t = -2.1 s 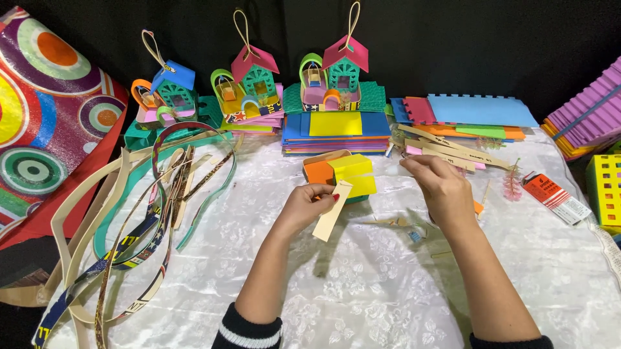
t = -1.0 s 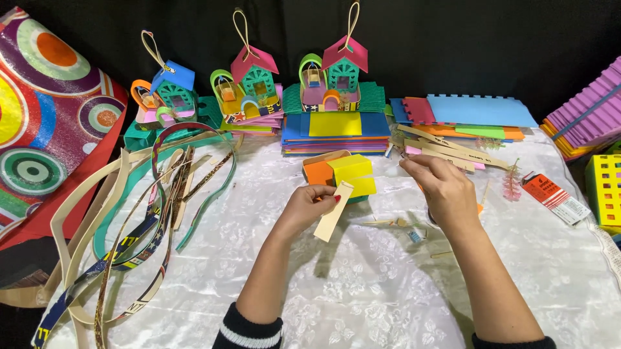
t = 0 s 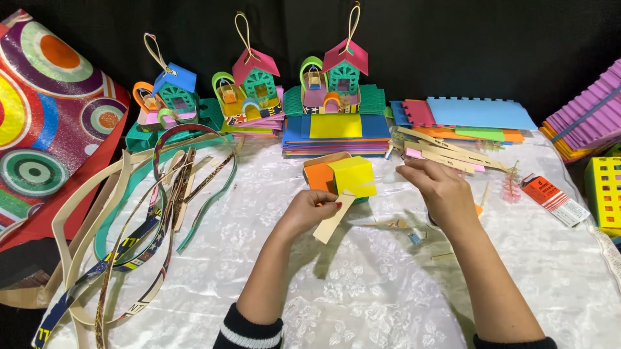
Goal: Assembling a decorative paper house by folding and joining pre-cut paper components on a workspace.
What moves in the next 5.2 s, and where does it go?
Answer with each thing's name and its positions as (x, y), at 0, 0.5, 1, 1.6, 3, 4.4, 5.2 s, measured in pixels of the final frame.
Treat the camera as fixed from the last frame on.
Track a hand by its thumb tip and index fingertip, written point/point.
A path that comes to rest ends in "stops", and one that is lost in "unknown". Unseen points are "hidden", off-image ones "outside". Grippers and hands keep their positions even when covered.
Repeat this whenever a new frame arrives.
yellow-roofed craft house on orange base: (345, 178) (345, 178) (345, 178) (345, 178) (346, 181) (345, 188) (326, 192)
short beige strip with leopard-print side: (334, 216) (331, 216) (331, 216) (341, 230) (395, 199) (393, 200) (405, 192)
small clear glue bottle: (406, 174) (406, 173) (405, 174) (406, 173) (401, 161) stops
left hand: (336, 207)/(339, 199) (335, 208)/(338, 200) (335, 207)/(338, 199) (345, 221)/(347, 213) (348, 204)/(323, 173) (346, 196)/(360, 153) (326, 204)/(334, 158)
right hand: (414, 175)/(402, 174) (415, 173)/(403, 170) (412, 177)/(401, 174) (402, 181)/(410, 169) (394, 203)/(402, 191) (400, 203)/(399, 193) (403, 196)/(402, 189)

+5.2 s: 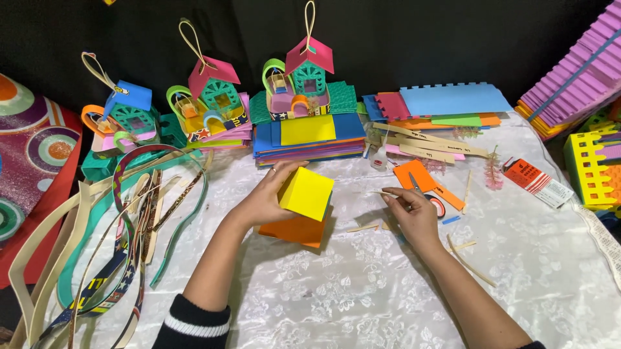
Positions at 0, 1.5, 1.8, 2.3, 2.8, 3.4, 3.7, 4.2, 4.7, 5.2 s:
yellow-roofed craft house on orange base: (302, 206) (304, 194) (305, 200) (312, 216) (313, 214) (307, 225) (314, 235) (312, 183) stops
short beige strip with leopard-print side: (386, 193) (378, 181) (377, 174) (361, 171) (347, 172) (337, 182) (353, 195) (340, 141) (344, 160) (342, 160)
left hand: (303, 218)/(306, 167) (275, 202)/(276, 182) (268, 193)/(278, 186) (275, 203)/(289, 193) (276, 203)/(290, 192) (282, 218)/(304, 187) (290, 219)/(310, 198) (289, 166)/(310, 155) (283, 170)/(306, 158) (286, 171)/(308, 159)
right hand: (384, 197)/(383, 190) (386, 187)/(388, 182) (388, 181)/(388, 175) (364, 176)/(357, 168) (354, 177)/(342, 169) (349, 192)/(338, 180) (367, 201)/(354, 188) (350, 146)/(347, 131) (350, 166)/(344, 151) (346, 166)/(342, 152)

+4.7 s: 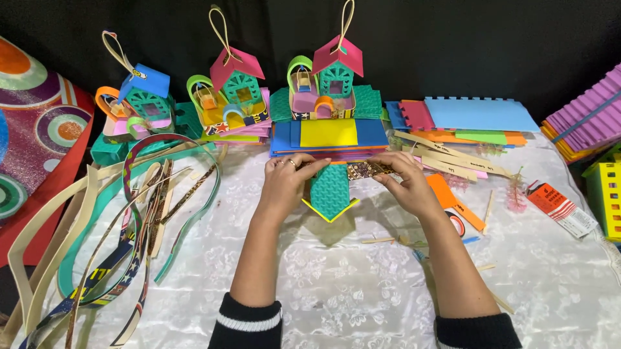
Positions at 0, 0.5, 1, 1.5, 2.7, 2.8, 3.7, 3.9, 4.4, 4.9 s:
short beige strip with leopard-print side: (369, 170) (366, 169) (366, 169) (365, 169) (357, 174) (356, 174) (356, 170) (358, 171) (355, 170) (360, 181)
left hand: (302, 173)/(328, 163) (306, 174)/(330, 165) (309, 173)/(330, 166) (310, 173)/(331, 164) (315, 174)/(333, 167) (315, 174)/(333, 166) (313, 174)/(334, 167) (313, 175)/(334, 167) (311, 176)/(332, 168) (307, 183)/(327, 175)
right hand: (374, 176)/(370, 160) (369, 176)/(367, 161) (370, 176)/(368, 161) (370, 175)/(368, 159) (364, 178)/(358, 167) (363, 178)/(356, 168) (365, 179)/(352, 177) (366, 179)/(354, 181) (364, 177)/(354, 174) (376, 177)/(357, 165)

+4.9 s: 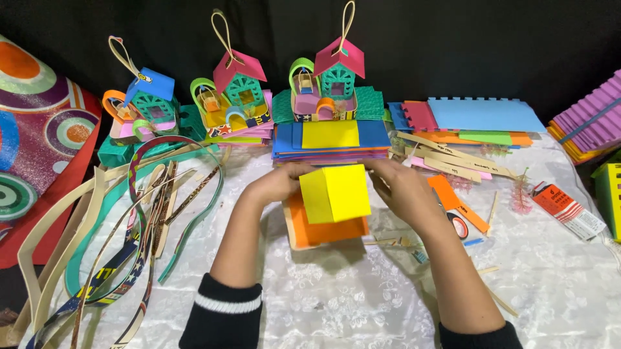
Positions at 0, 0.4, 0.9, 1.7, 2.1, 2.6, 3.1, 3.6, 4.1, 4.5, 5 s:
yellow-roofed craft house on orange base: (330, 204) (324, 207) (330, 207) (332, 198) (328, 196) (328, 202) (330, 203) (331, 199) (328, 197) (330, 196) (316, 207)
short beige strip with leopard-print side: (361, 183) (365, 190) (361, 215) (365, 211) (377, 195) (376, 202) (363, 215) (356, 220) (352, 223) (350, 224) (370, 216)
left hand: (308, 185)/(329, 176) (295, 193)/(301, 172) (322, 247)/(305, 191) (331, 246)/(288, 182) (293, 225)/(286, 195) (287, 225)/(282, 194) (315, 247)/(296, 199) (302, 232)/(299, 211) (296, 229)/(292, 210) (292, 229)/(289, 217) (271, 229)/(270, 222)
right hand: (377, 179)/(358, 166) (368, 197)/(357, 184) (354, 220)/(350, 210) (360, 219)/(361, 207) (386, 203)/(383, 188) (383, 208)/(380, 192) (360, 223)/(359, 205) (351, 227)/(356, 207) (350, 235)/(348, 208) (354, 228)/(348, 218) (385, 220)/(375, 213)

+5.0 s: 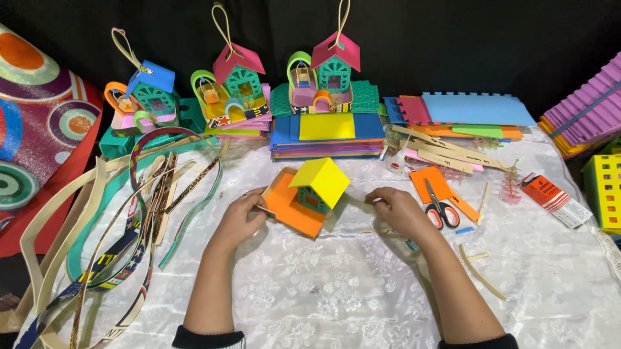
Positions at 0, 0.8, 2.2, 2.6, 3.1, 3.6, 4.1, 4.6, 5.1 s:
yellow-roofed craft house on orange base: (310, 196) (311, 188) (313, 176) (332, 189) (331, 193) (331, 190) stops
short beige strip with leopard-print side: (363, 205) (342, 205) (353, 189) (360, 208) (365, 227) (367, 225) stops
left hand: (267, 217)/(266, 210) (321, 216)/(291, 170) (331, 195)/(276, 163) (329, 215)/(288, 173) (305, 200)/(294, 178) (311, 202)/(296, 176) (328, 201)/(309, 174) stops
right hand: (377, 207)/(368, 201) (342, 210)/(335, 204) (350, 193)/(344, 184) (361, 200)/(359, 188) (359, 206)/(360, 204) (358, 205)/(358, 199) stops

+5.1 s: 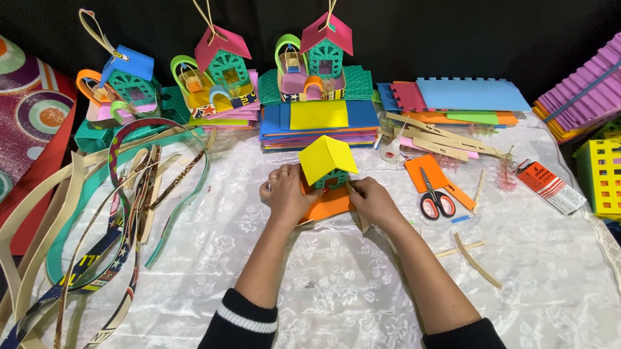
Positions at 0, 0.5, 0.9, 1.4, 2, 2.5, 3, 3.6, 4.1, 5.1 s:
yellow-roofed craft house on orange base: (326, 178) (325, 177) (324, 177) (324, 178) (321, 176) (321, 172) (304, 159) (312, 179) stops
short beige strip with leopard-print side: (360, 213) (353, 210) (344, 207) (345, 207) (348, 206) (344, 203) (365, 194) (361, 204) (340, 222) (309, 228)
small clear glue bottle: (391, 151) (391, 151) (391, 151) (391, 151) (391, 151) (391, 151) (391, 151) (391, 151) (391, 151) (391, 182)
left hand: (324, 189)/(301, 168) (323, 189)/(299, 168) (324, 190)/(300, 168) (321, 199)/(295, 157) (315, 223)/(311, 209) (312, 213)/(310, 209) (283, 209)/(278, 205) (302, 214)/(295, 201) (346, 213)/(343, 198) (316, 222)/(323, 214)
right hand: (350, 194)/(350, 188) (363, 214)/(348, 197) (349, 211)/(352, 204) (352, 209)/(353, 204) (353, 209)/(354, 200) (348, 207)/(348, 197) (351, 194)/(363, 182) (352, 192)/(350, 186) (388, 166)/(404, 157) (394, 190)/(386, 176)

